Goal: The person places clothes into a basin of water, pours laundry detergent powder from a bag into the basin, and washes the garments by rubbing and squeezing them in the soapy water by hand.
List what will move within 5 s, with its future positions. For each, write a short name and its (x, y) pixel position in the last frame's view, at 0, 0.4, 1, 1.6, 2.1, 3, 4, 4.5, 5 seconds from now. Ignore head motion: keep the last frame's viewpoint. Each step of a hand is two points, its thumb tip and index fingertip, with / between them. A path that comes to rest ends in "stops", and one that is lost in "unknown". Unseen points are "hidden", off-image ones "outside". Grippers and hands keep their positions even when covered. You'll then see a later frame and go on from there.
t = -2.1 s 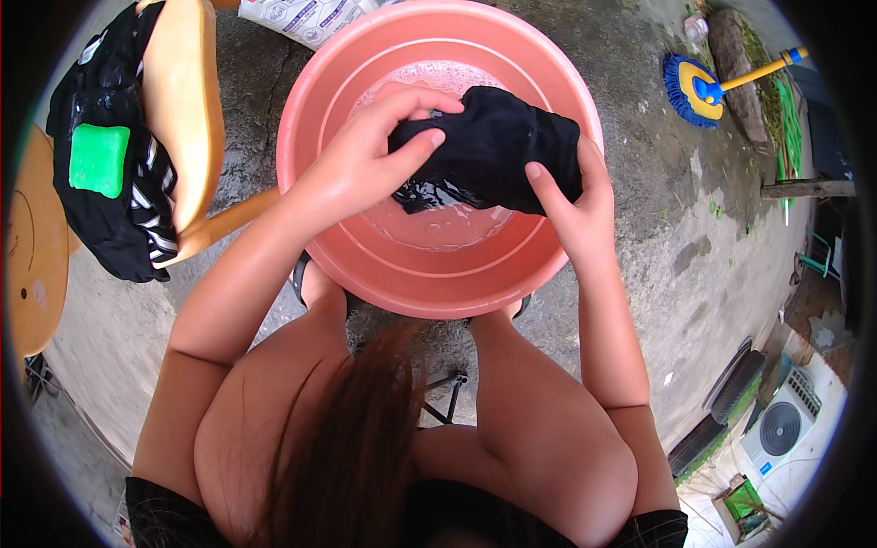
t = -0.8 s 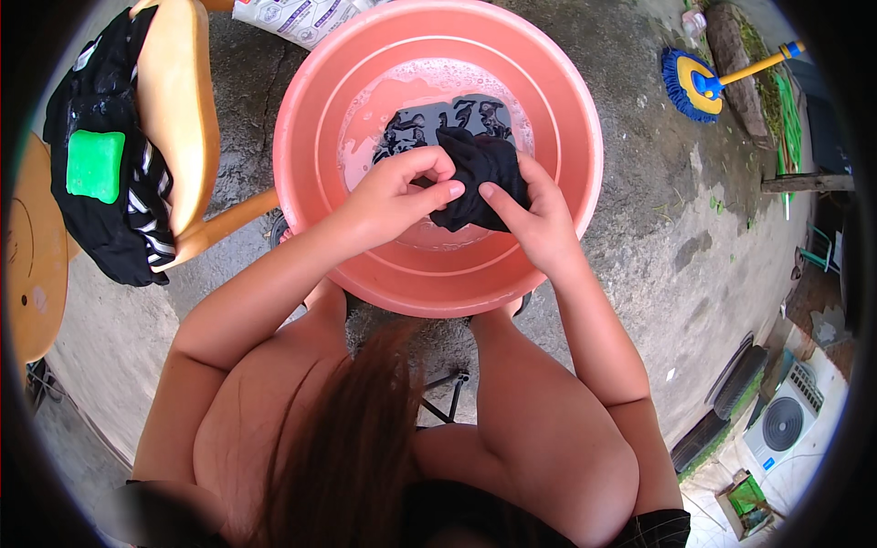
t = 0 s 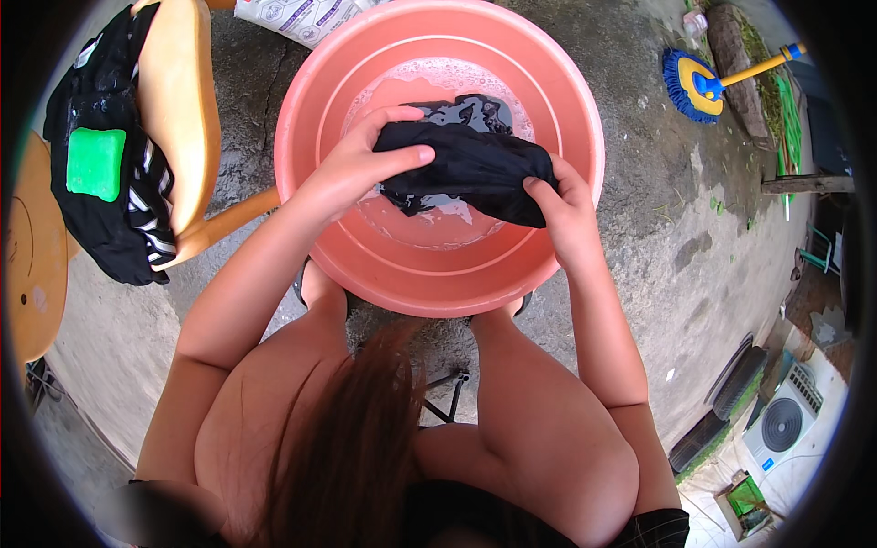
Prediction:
black garment: (466, 164) (457, 162) (454, 173) (461, 166) (476, 165) (450, 159) (446, 157) (461, 151) (458, 155)
left hand: (417, 143)/(421, 125) (399, 122)/(398, 120) (443, 152)/(456, 159) (397, 147)/(423, 114) (350, 117)/(370, 108) (348, 96)/(364, 99) (413, 148)/(445, 126) (412, 146)/(407, 95) (418, 149)/(424, 138)
right hand: (529, 179)/(520, 162) (523, 183)/(515, 162) (473, 202)/(484, 184) (513, 177)/(496, 179) (604, 150)/(585, 143) (531, 178)/(530, 173) (482, 193)/(484, 160) (545, 143)/(526, 145) (540, 177)/(542, 168)

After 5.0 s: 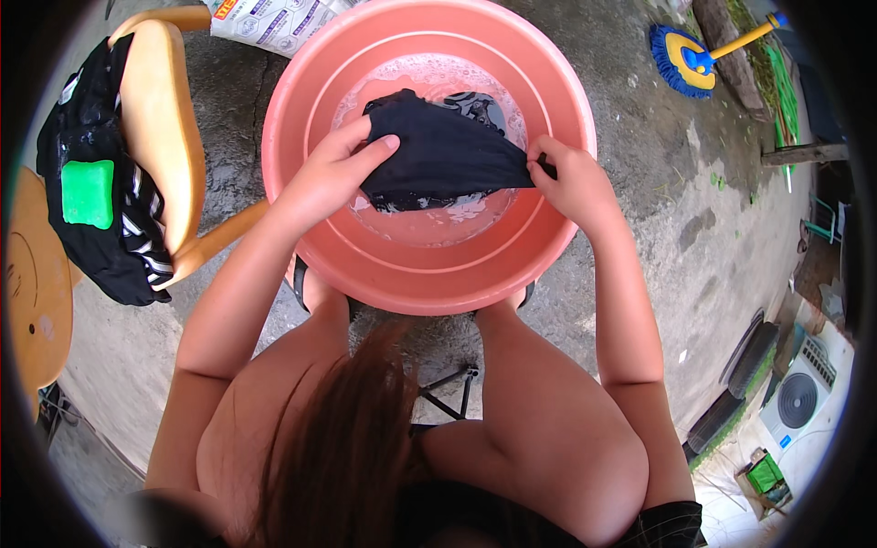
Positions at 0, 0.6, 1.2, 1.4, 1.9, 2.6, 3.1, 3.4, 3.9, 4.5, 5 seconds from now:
black garment: (441, 151) (443, 162) (448, 187) (454, 182) (452, 164) hidden (443, 143) (434, 158) (438, 153) (441, 152) (449, 171)
left hand: (398, 149)/(405, 137) (411, 167)/(422, 146) (382, 177)/(382, 158) (354, 157)/(354, 145) (334, 132)/(321, 117) unknown
right hand: (527, 165)/(529, 156) (498, 200)/(477, 185) (525, 224)/(514, 216) (543, 198)/(561, 199) (582, 155)/(585, 147) unknown

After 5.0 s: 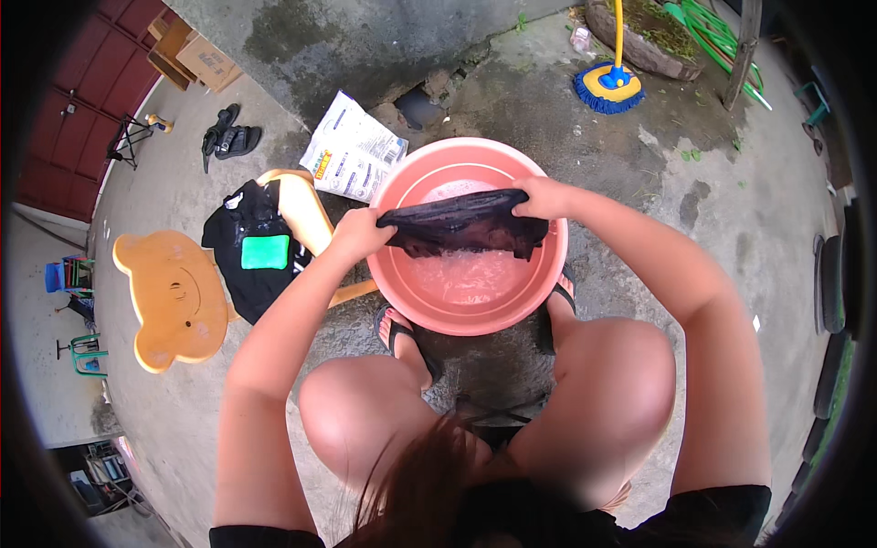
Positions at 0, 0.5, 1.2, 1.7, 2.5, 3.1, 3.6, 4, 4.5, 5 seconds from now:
black garment: (460, 225) (470, 227) (464, 196) (445, 174) (451, 184) (480, 171) (476, 157) (477, 193) (476, 223) (468, 202)
left hand: (392, 233)/(384, 227) (461, 196)/(447, 176) (414, 194)/(375, 128) (488, 191)/(475, 175) (431, 140)/(445, 140) (427, 146)/(487, 192) (443, 182)/(499, 184) (424, 154)/(482, 141) (443, 160)/(481, 151) (462, 149)/(479, 169)
right hand: (514, 217)/(510, 200) (450, 160)/(441, 145) (441, 171)/(438, 169) (401, 102)/(404, 127) (457, 245)/(450, 211) (474, 123)/(472, 118) (503, 70)/(475, 76) (444, 175)/(439, 127) (437, 185)/(451, 174) (469, 186)/(477, 168)

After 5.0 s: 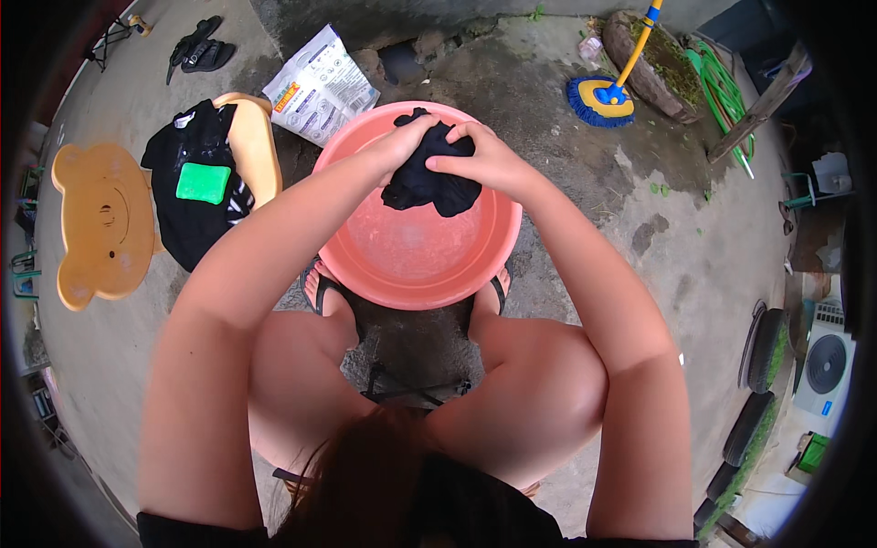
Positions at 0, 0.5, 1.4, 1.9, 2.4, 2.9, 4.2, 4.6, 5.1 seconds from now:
black garment: (430, 175) (432, 195) (420, 202) stops
white detergent powder bag: (319, 89) (319, 89) (319, 89) (337, 86) (414, 35) (492, 86) (479, 133) (483, 133) (492, 132)
left hand: (440, 119)/(451, 143) (383, 209)/(370, 203) (305, 138)/(300, 147) (304, 122)/(300, 123) (387, 41)/(385, 44) (439, 98)/(449, 98) (386, 212)/(403, 219) stops
right hand: (436, 159)/(449, 142) (494, 194)/(487, 187) (468, 238)/(466, 229) (472, 240)/(471, 233) (465, 225)/(464, 212) (516, 175)/(507, 159) (535, 175)/(547, 160) (536, 176)/(549, 160) (543, 174)/(556, 159)

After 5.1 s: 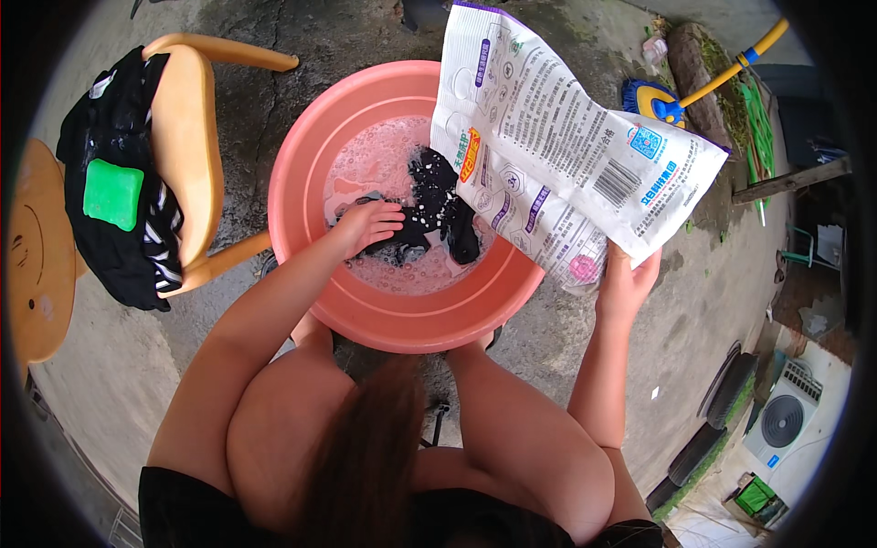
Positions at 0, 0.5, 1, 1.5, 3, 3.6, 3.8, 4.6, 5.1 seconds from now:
white detergent powder bag: (562, 148) (587, 148) (585, 155) (562, 126) (353, 67) stops
left hand: (380, 201)/(398, 209) (382, 199)/(399, 209) (378, 183)/(392, 192) (503, 38)/(485, 53) (410, 107)/(395, 100) (379, 215)/(377, 197) (389, 232)/(392, 207) (389, 244)/(389, 227) (384, 244)/(385, 228)
right hand: (615, 232)/(632, 212) (632, 230)/(648, 214) (640, 235)/(627, 217) (600, 212)/(577, 188) (463, 225)/(461, 192) (456, 229)/(454, 196) (449, 226)/(451, 202) (458, 213)/(466, 205) (434, 245)/(441, 207)

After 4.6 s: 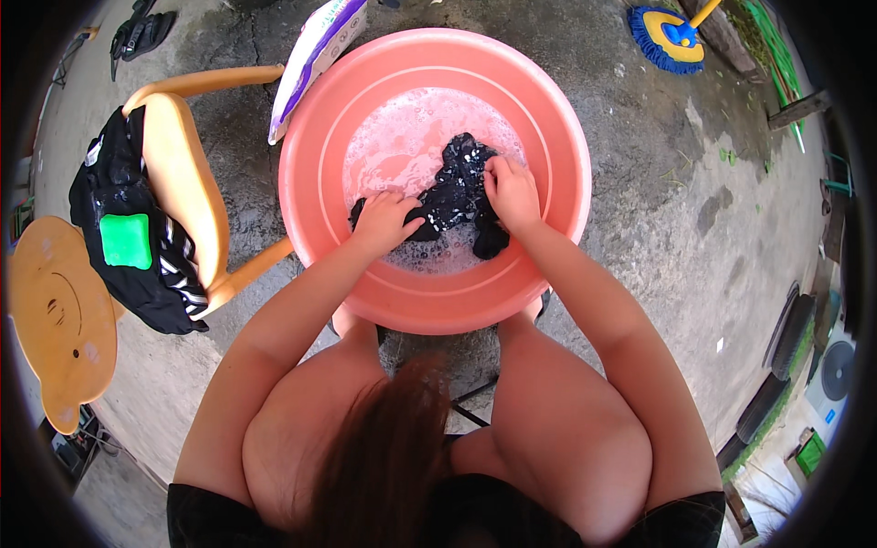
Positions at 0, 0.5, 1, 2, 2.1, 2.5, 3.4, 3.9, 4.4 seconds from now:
black garment: (447, 200) (443, 199) (446, 198) (445, 202) (441, 204) (446, 199) (448, 202) (440, 201) (452, 182)
left hand: (418, 224)/(415, 206) (414, 225)/(412, 208) (411, 228)/(413, 212) (409, 229)/(410, 213) (408, 230)/(409, 214) (409, 229)/(410, 214) (408, 229)/(410, 214) (406, 227)/(405, 211) (402, 211)/(406, 201)
right hand: (483, 179)/(490, 169) (465, 216)/(465, 176) (475, 198)/(471, 165) (470, 209)/(471, 173) (466, 217)/(463, 179) (472, 204)/(478, 169) (472, 206)/(471, 172) (466, 226)/(459, 191) (448, 230)/(439, 213)

